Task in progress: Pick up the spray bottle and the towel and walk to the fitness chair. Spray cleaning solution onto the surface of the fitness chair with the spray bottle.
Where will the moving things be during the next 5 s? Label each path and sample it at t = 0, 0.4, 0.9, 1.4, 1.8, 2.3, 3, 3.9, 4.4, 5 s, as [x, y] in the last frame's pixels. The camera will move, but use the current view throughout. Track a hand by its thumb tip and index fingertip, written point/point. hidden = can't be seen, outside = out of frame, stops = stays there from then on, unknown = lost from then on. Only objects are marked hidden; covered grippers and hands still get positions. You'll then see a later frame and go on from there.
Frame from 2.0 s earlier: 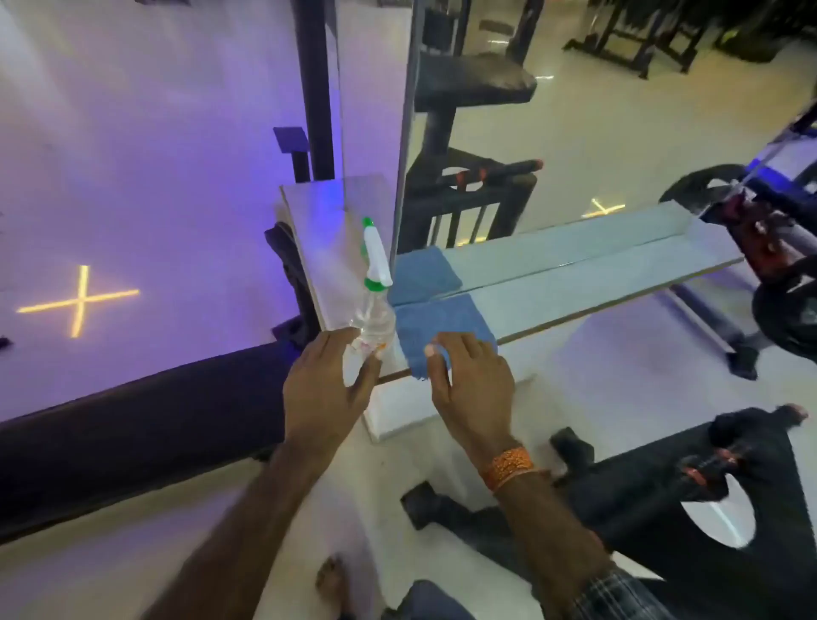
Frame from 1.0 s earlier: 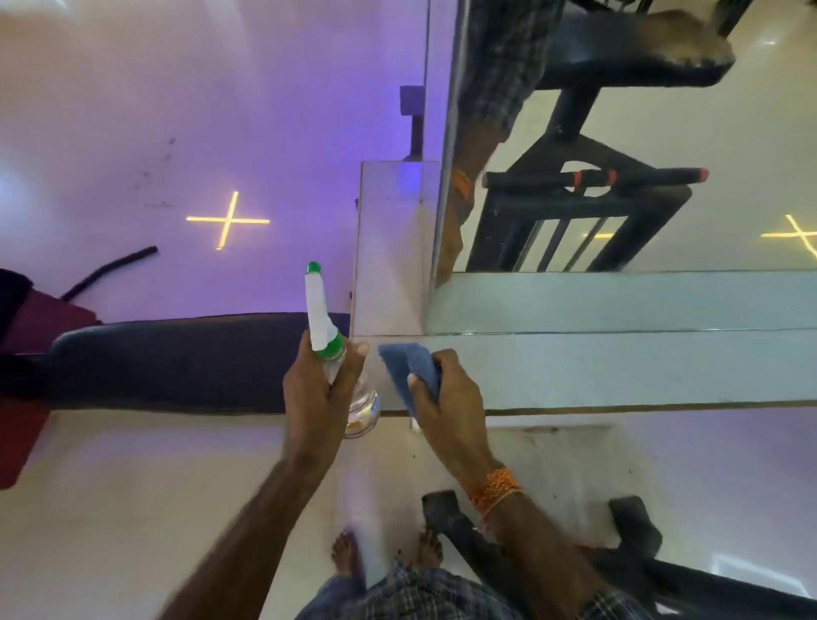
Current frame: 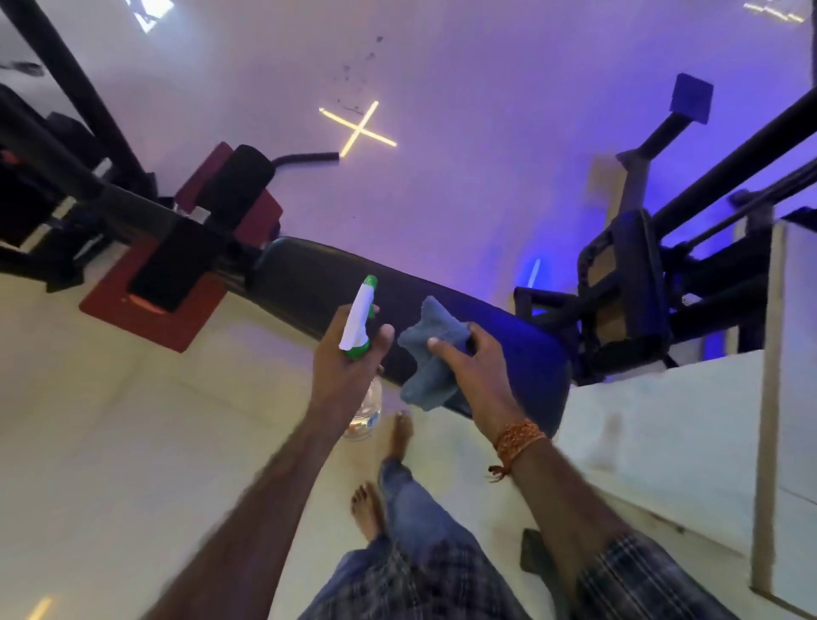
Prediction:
clear spray bottle with white and green nozzle: [356, 353] [358, 292] [370, 309] [345, 311] [281, 297] [256, 275] [262, 305] [298, 315] [303, 353] [343, 310]
blue towel: [431, 354] [399, 299] [412, 318] [417, 313] stops
left hand: [389, 328]/[378, 313] [377, 285]/[370, 278] [386, 307]/[382, 303] [363, 309]/[358, 301] [298, 286]/[297, 295] [273, 266]/[269, 277] [278, 297]/[275, 307] [314, 303]/[306, 318] [320, 345]/[311, 355] [360, 303]/[351, 313]
right hand: [432, 343]/[445, 344] [396, 295]/[404, 292] [420, 333]/[434, 315] [376, 326]/[382, 305] [309, 294]/[314, 263] [297, 296]/[296, 251] [310, 310]/[317, 272] [347, 336]/[359, 299] [354, 353]/[362, 317] [372, 353]/[379, 308]

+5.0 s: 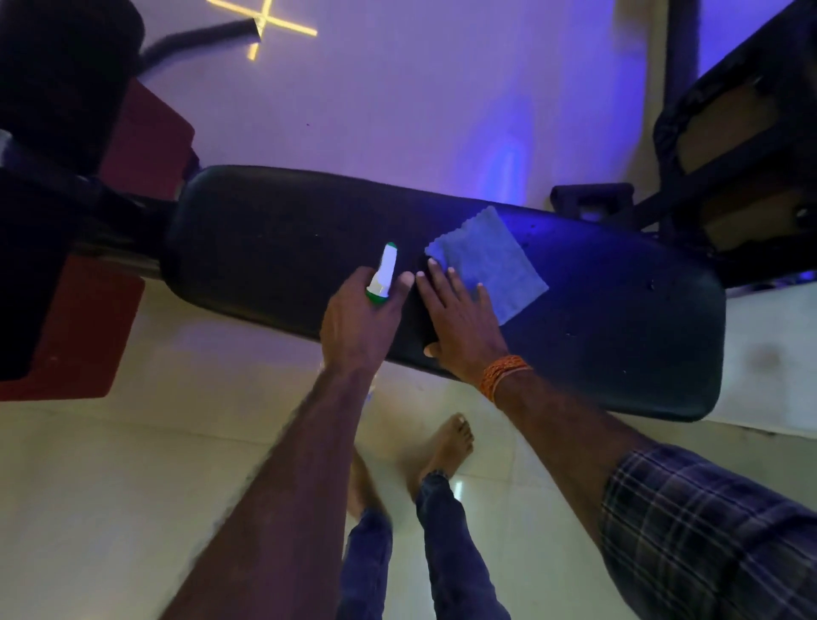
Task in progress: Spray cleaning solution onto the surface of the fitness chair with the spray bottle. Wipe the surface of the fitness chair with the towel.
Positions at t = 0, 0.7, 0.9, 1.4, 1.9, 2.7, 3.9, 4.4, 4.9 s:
clear spray bottle with white and green nozzle: [378, 294] [442, 263] [475, 236] [529, 248] [506, 250] stops
blue towel: [489, 265] [475, 277] [533, 261] [611, 315] [504, 346] [257, 251] [253, 219] [259, 206] [241, 208]
left hand: [408, 273]/[389, 292] [470, 233]/[480, 210] [507, 203]/[487, 165] [561, 241]/[541, 201] [445, 301]/[455, 324] [205, 239]/[180, 226] [287, 217]/[287, 181] [290, 187]/[293, 159] [266, 192]/[259, 163]
right hand: [429, 346]/[425, 268] [500, 269]/[525, 257] [560, 257]/[570, 263] [639, 304]/[634, 294] [526, 331]/[517, 321] [286, 222]/[285, 208] [313, 219]/[313, 182] [317, 218]/[328, 184] [300, 220]/[315, 184]

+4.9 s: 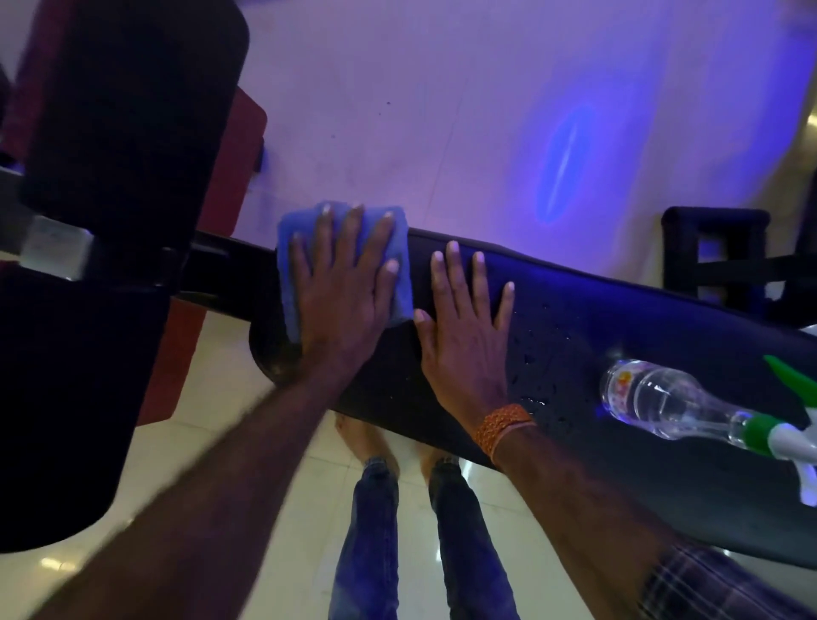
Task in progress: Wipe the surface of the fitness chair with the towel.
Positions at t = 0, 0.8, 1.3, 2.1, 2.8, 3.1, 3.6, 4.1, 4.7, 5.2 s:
blue towel: [345, 268] [303, 308] [312, 345] [351, 374] [410, 399] [426, 408] [404, 321] [440, 310] [476, 308] [512, 290]
left hand: [382, 262]/[374, 220] [337, 295]/[294, 263] [346, 329]/[300, 303] [381, 357]/[339, 328] [443, 398]/[412, 356] [468, 411]/[436, 368] [440, 316]/[412, 269] [483, 330]/[479, 276] [507, 333]/[527, 283] [542, 313]/[562, 268]
right hand: [424, 307]/[443, 257] [383, 323]/[373, 272] [375, 333]/[360, 281] [421, 365]/[406, 314] [471, 377]/[465, 322] [472, 375]/[469, 321] [492, 357]/[496, 303] [499, 345]/[518, 298] [517, 370]/[538, 336] [527, 375]/[551, 346]

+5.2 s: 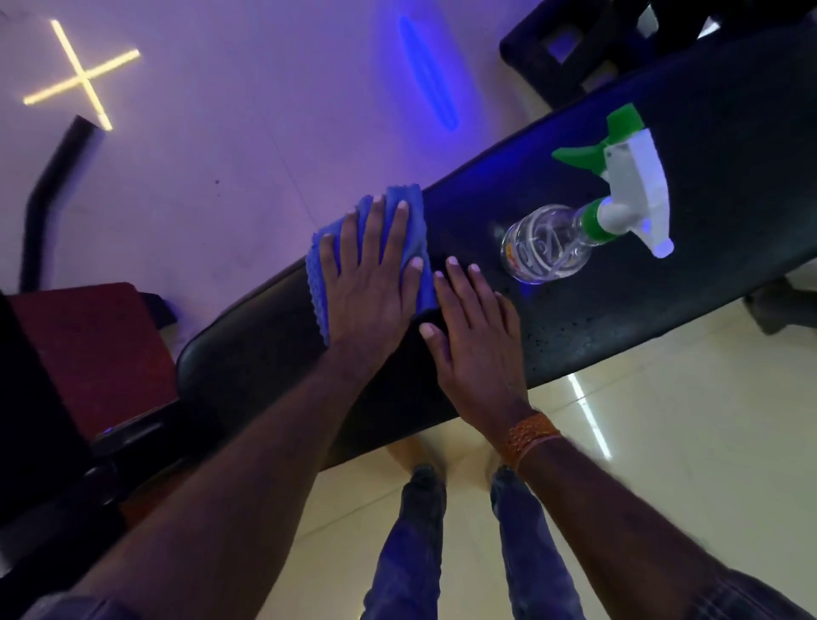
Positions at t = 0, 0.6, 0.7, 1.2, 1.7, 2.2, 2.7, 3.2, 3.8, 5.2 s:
blue towel: [370, 262] [405, 250] [407, 246] [415, 337] [415, 356] [434, 385] [499, 378] [489, 353] [502, 354] [443, 241]
left hand: [408, 258]/[392, 209] [442, 254]/[443, 203] [446, 252]/[446, 201] [457, 346]/[457, 298] [447, 344]/[432, 300] [469, 365]/[441, 332] [542, 367]/[511, 334] [525, 333]/[475, 307] [535, 343]/[506, 305] [477, 240]/[469, 190]
right hand: [431, 320]/[440, 275] [455, 333]/[471, 287] [465, 336]/[478, 292] [486, 356]/[486, 314] [504, 376]/[492, 328] [528, 380]/[507, 330] [580, 363]/[555, 319] [588, 362]/[559, 317] [581, 345]/[563, 309] [510, 326]/[540, 293]

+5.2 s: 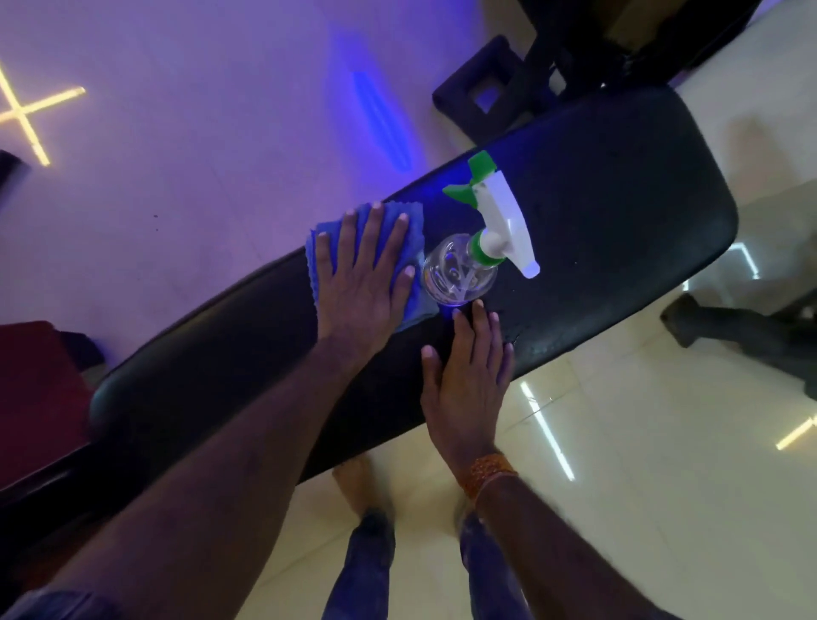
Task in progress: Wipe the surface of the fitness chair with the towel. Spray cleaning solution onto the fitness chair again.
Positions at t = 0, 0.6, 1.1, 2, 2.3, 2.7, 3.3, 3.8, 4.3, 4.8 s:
clear spray bottle with white and green nozzle: [475, 256] [475, 256] [477, 249] [712, 238] [727, 246] [719, 338] [675, 351] [619, 364] [571, 405] [515, 329]
blue towel: [368, 266] [358, 308] [344, 335] [344, 335] [344, 335] [344, 335] [344, 335] [344, 335] [344, 335] [357, 340]
left hand: [401, 265]/[391, 219] [394, 306]/[362, 265] [453, 334]/[396, 275] [612, 233]/[602, 160] [631, 229]/[629, 143] [635, 247]/[631, 177] [583, 294]/[549, 222] [524, 336]/[465, 273] [476, 385]/[420, 325] [369, 348]/[281, 359]
right hand: [435, 345]/[462, 313] [445, 355]/[459, 316] [442, 280]/[478, 201] [712, 141]/[717, 138] [725, 145]/[723, 174] [728, 241]/[721, 259] [653, 260]/[646, 276] [566, 300]/[591, 316] [510, 354]/[534, 368] [478, 310]/[477, 290]

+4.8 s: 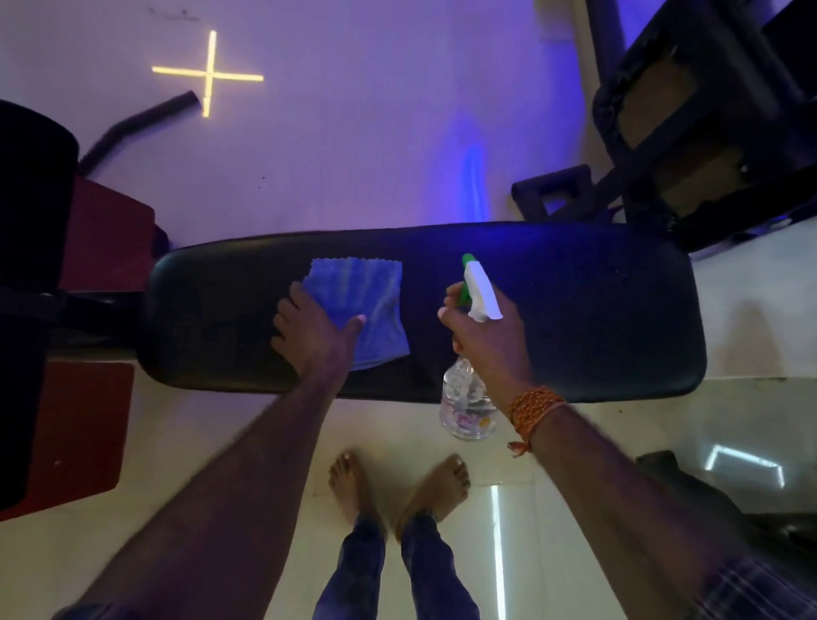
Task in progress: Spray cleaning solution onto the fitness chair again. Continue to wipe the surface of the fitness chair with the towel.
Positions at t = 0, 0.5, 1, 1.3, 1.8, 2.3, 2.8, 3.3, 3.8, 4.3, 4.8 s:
clear spray bottle with white and green nozzle: [471, 352] [371, 280] [369, 295] [361, 311] stops
blue towel: [356, 309] [283, 348] [332, 386] [398, 401] [531, 317] [638, 267] [650, 270] [659, 277] [672, 336] [668, 354] [636, 371]
left hand: [361, 317]/[297, 294] [285, 335]/[270, 328] [332, 375]/[327, 370] [388, 375]/[394, 367] [501, 327]/[500, 303] [606, 260]/[613, 224] [630, 284]/[627, 225] [652, 285]/[631, 229] [645, 330]/[651, 269] [626, 353]/[651, 309] [607, 359]/[641, 324]
right hand: [445, 313]/[450, 299] [329, 238]/[355, 222] [345, 325]/[363, 270] [428, 344]/[432, 352] [573, 303]/[567, 305] [658, 252]/[694, 231] [650, 237]/[653, 225] [653, 256]/[659, 234] [662, 317]/[681, 289] [678, 333]/[704, 322] [647, 360]/[674, 349]

